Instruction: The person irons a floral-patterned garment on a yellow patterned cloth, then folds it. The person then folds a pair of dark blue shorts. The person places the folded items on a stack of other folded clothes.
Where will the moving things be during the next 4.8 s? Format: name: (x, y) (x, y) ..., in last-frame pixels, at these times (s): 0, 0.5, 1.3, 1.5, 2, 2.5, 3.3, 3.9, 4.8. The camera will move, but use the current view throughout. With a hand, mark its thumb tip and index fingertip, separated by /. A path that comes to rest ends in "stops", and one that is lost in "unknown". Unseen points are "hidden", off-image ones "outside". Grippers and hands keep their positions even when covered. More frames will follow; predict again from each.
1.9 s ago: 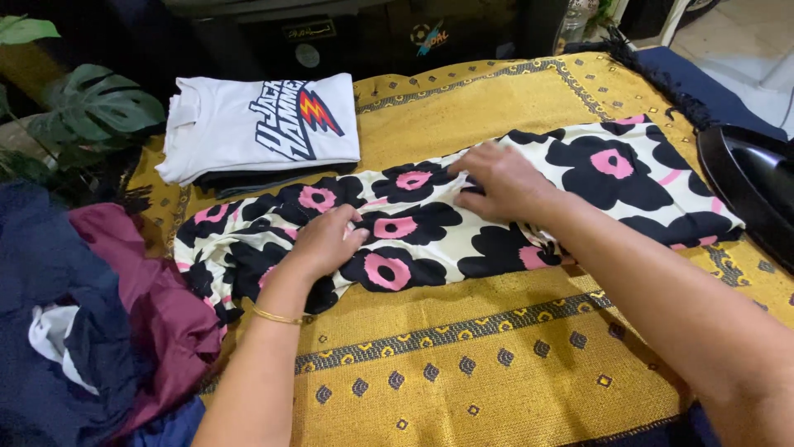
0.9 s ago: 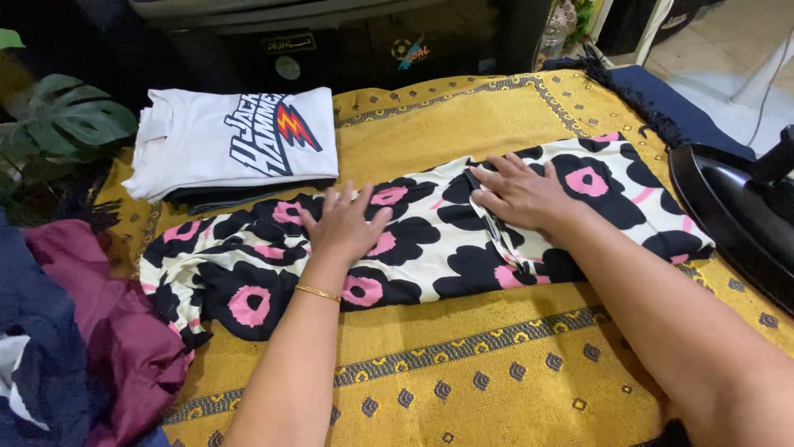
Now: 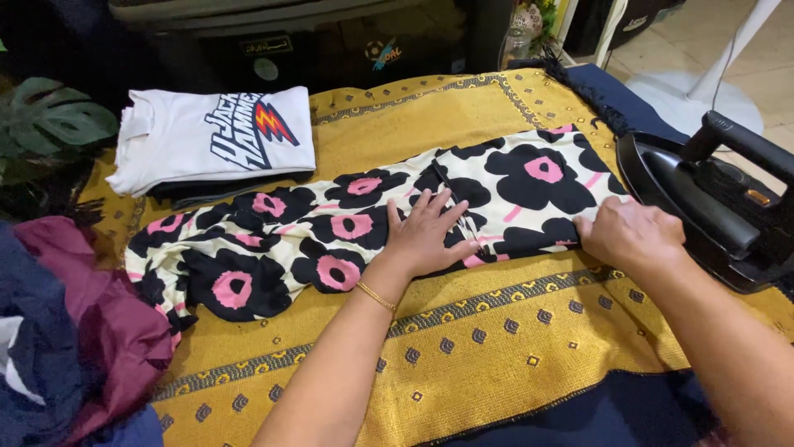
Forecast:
black, cream and pink floral garment: (391, 221) (383, 223) (329, 237) (335, 237) (339, 235) (425, 242) (427, 234) (422, 249) (426, 241)
left hand: (475, 246)/(462, 205) (465, 231)/(457, 205) (322, 214)/(316, 200) (318, 225)/(312, 203) (330, 232)/(320, 206) (449, 223)/(433, 210) (434, 210)/(434, 176) (601, 277)/(599, 230) (585, 233)/(587, 236)
right hand: (585, 212)/(617, 229) (597, 207)/(624, 189) (442, 181)/(424, 176) (448, 177)/(456, 194) (423, 187)/(446, 179) (551, 178)/(562, 166) (551, 112)/(562, 128) (592, 194)/(609, 185) (551, 111)/(555, 115)

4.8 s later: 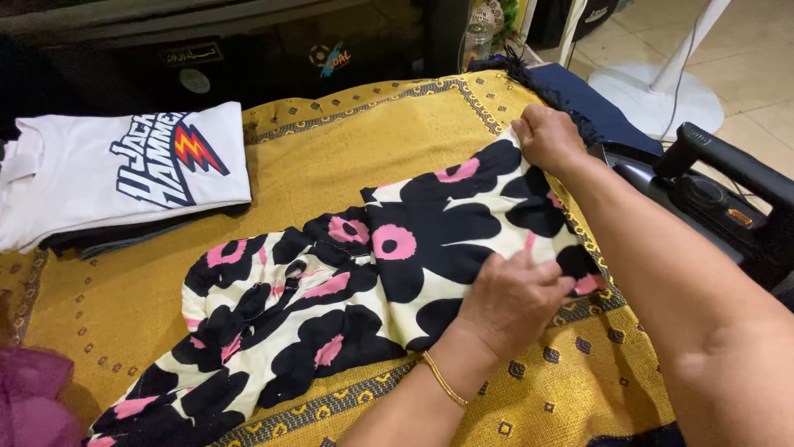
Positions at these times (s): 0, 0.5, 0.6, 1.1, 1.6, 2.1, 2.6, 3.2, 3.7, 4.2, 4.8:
black, cream and pink floral garment: (378, 283) (374, 278) (372, 283) (385, 278) (367, 271) (376, 272) (383, 282) (395, 292) (411, 292) (411, 273) (405, 260)
left hand: (556, 282)/(558, 285) (563, 295)/(564, 297) (578, 309)/(577, 276) (385, 184)/(380, 192) (367, 168)/(370, 170) (429, 277)/(419, 220) (253, 304)/(219, 255) (158, 275)/(155, 238) (195, 235)/(215, 231) (267, 250)/(242, 239) (218, 277)/(203, 267)
right hand: (514, 125)/(519, 128) (498, 129)/(513, 134) (511, 126)/(529, 135) (550, 201)/(538, 163) (446, 203)/(458, 165) (462, 211)/(471, 156) (491, 226)/(521, 189) (504, 244)/(510, 164) (367, 246)/(377, 233) (380, 197)/(385, 177) (325, 210)/(327, 204)

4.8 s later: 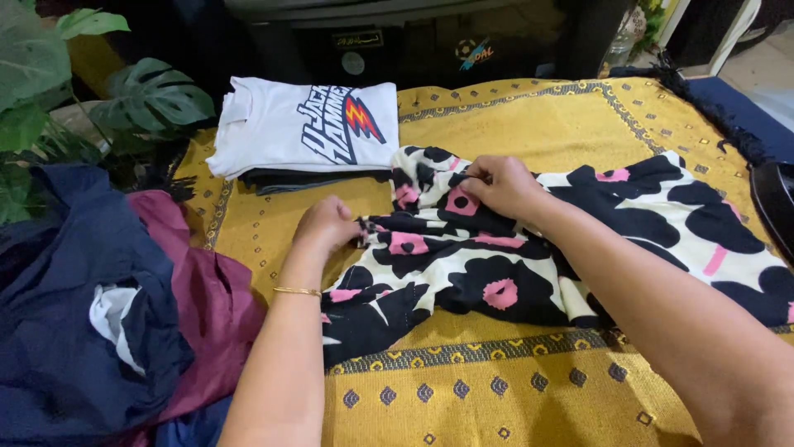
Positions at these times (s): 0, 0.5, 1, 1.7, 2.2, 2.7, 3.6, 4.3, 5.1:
black, cream and pink floral garment: (533, 248) (535, 258) (542, 250) (532, 269) (531, 264) (532, 265) (527, 258) (524, 257) (535, 260)
left hand: (361, 233)/(348, 223) (378, 147)/(432, 171) (373, 147)/(401, 169) (419, 173)/(446, 195) (420, 186)/(413, 182) (388, 172)/(387, 155) (425, 209)/(411, 213) (359, 162)/(362, 166) (395, 191)/(392, 179)
right hand: (466, 189)/(468, 184) (454, 175)/(448, 160) (503, 132)/(507, 132) (483, 128)/(490, 136) (497, 114)/(465, 164) (493, 212)/(493, 181) (500, 184)/(496, 174) (507, 181)/(500, 170) (498, 210)/(500, 189)

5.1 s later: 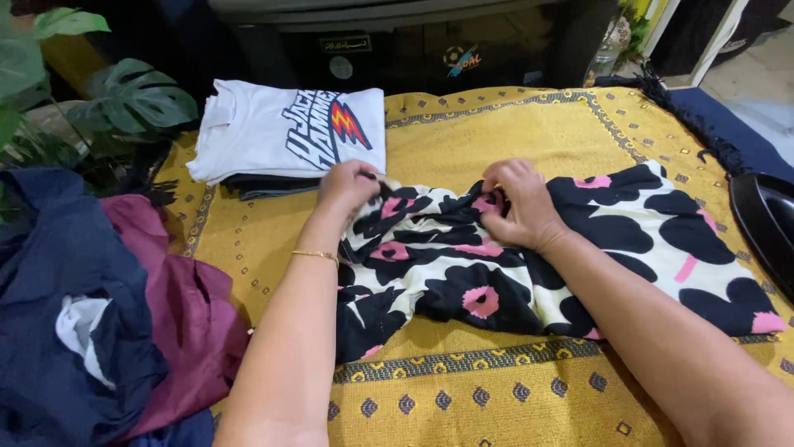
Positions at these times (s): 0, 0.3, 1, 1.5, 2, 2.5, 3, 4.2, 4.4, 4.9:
black, cream and pink floral garment: (524, 263) (526, 260) (517, 273) (513, 277) (514, 264) (519, 256) (517, 257) (522, 263) (507, 259) (515, 263)
left hand: (382, 192)/(378, 180) (341, 181)/(346, 173) (332, 334)/(330, 293) (316, 257)/(318, 262) (382, 345)/(392, 282) (295, 237)/(303, 217) (403, 289)/(399, 230) (435, 265)/(398, 221) (496, 257)/(505, 224) (531, 286)/(522, 235)
right hand: (486, 212)/(488, 191) (470, 228)/(464, 192) (497, 257)/(487, 251) (473, 272)/(474, 265) (475, 291)/(478, 282) (485, 209)/(481, 198) (519, 184)/(526, 165) (636, 198)/(630, 185) (667, 228)/(684, 202) (679, 226)/(674, 228)

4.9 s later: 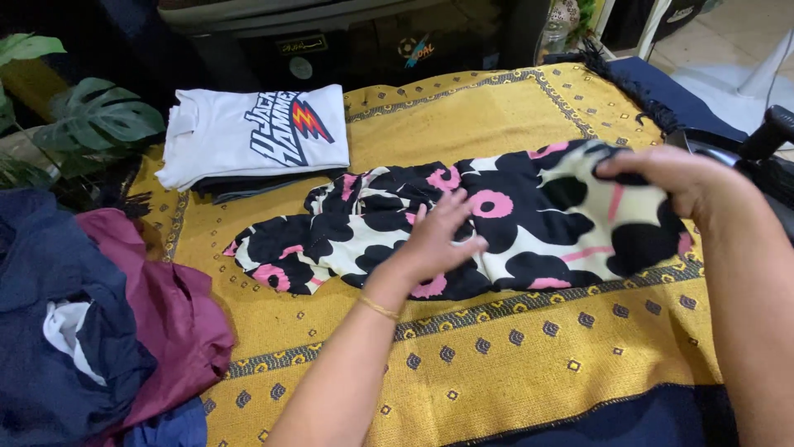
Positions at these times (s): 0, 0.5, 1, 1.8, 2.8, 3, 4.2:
black, cream and pink floral garment: (474, 226) (379, 231) (380, 229) (491, 241) (496, 242) (491, 248) (491, 247)
left hand: (486, 243)/(477, 200) (248, 177)/(321, 181) (318, 222)/(301, 158) (427, 257)/(422, 199) (450, 182)/(415, 151) (441, 169)/(421, 168) (492, 276)/(448, 171)
right hand: (608, 174)/(609, 179) (369, 154)/(373, 139) (447, 175)/(476, 187) (520, 201)/(547, 158) (581, 123)/(587, 125) (565, 153)/(606, 156) (536, 186)/(576, 160)

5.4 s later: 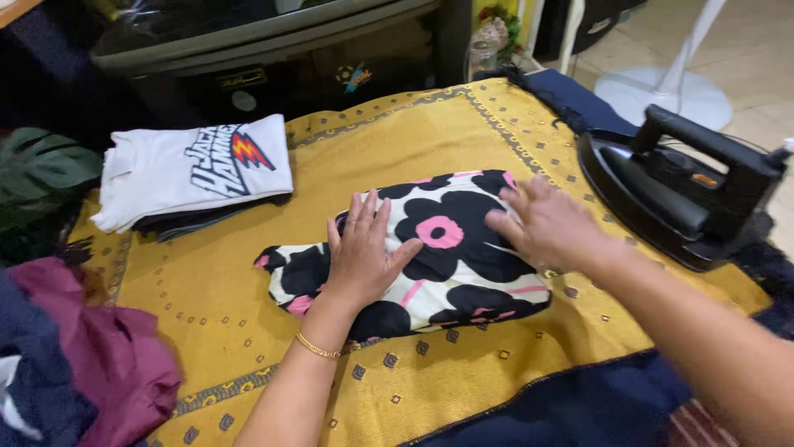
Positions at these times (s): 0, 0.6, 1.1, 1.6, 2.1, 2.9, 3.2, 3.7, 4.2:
black clothes iron: (685, 176) (683, 184) (674, 179) (534, 179) (494, 199) (518, 225) (507, 195) (495, 200) (484, 253)
left hand: (421, 243)/(387, 202) (445, 241)/(415, 204) (432, 233)/(405, 203) (388, 231)/(371, 210) (391, 236)/(387, 209) (390, 240)/(382, 209) (392, 241)/(384, 210) (392, 240)/(382, 210) (384, 239)/(370, 213)
right hand: (492, 219)/(506, 195) (656, 142)/(679, 140) (664, 133)/(661, 108) (519, 127)/(524, 103) (453, 161)/(484, 155) (480, 180)/(515, 174) (475, 150)/(509, 147) (459, 160)/(488, 156) (449, 218)/(479, 204)

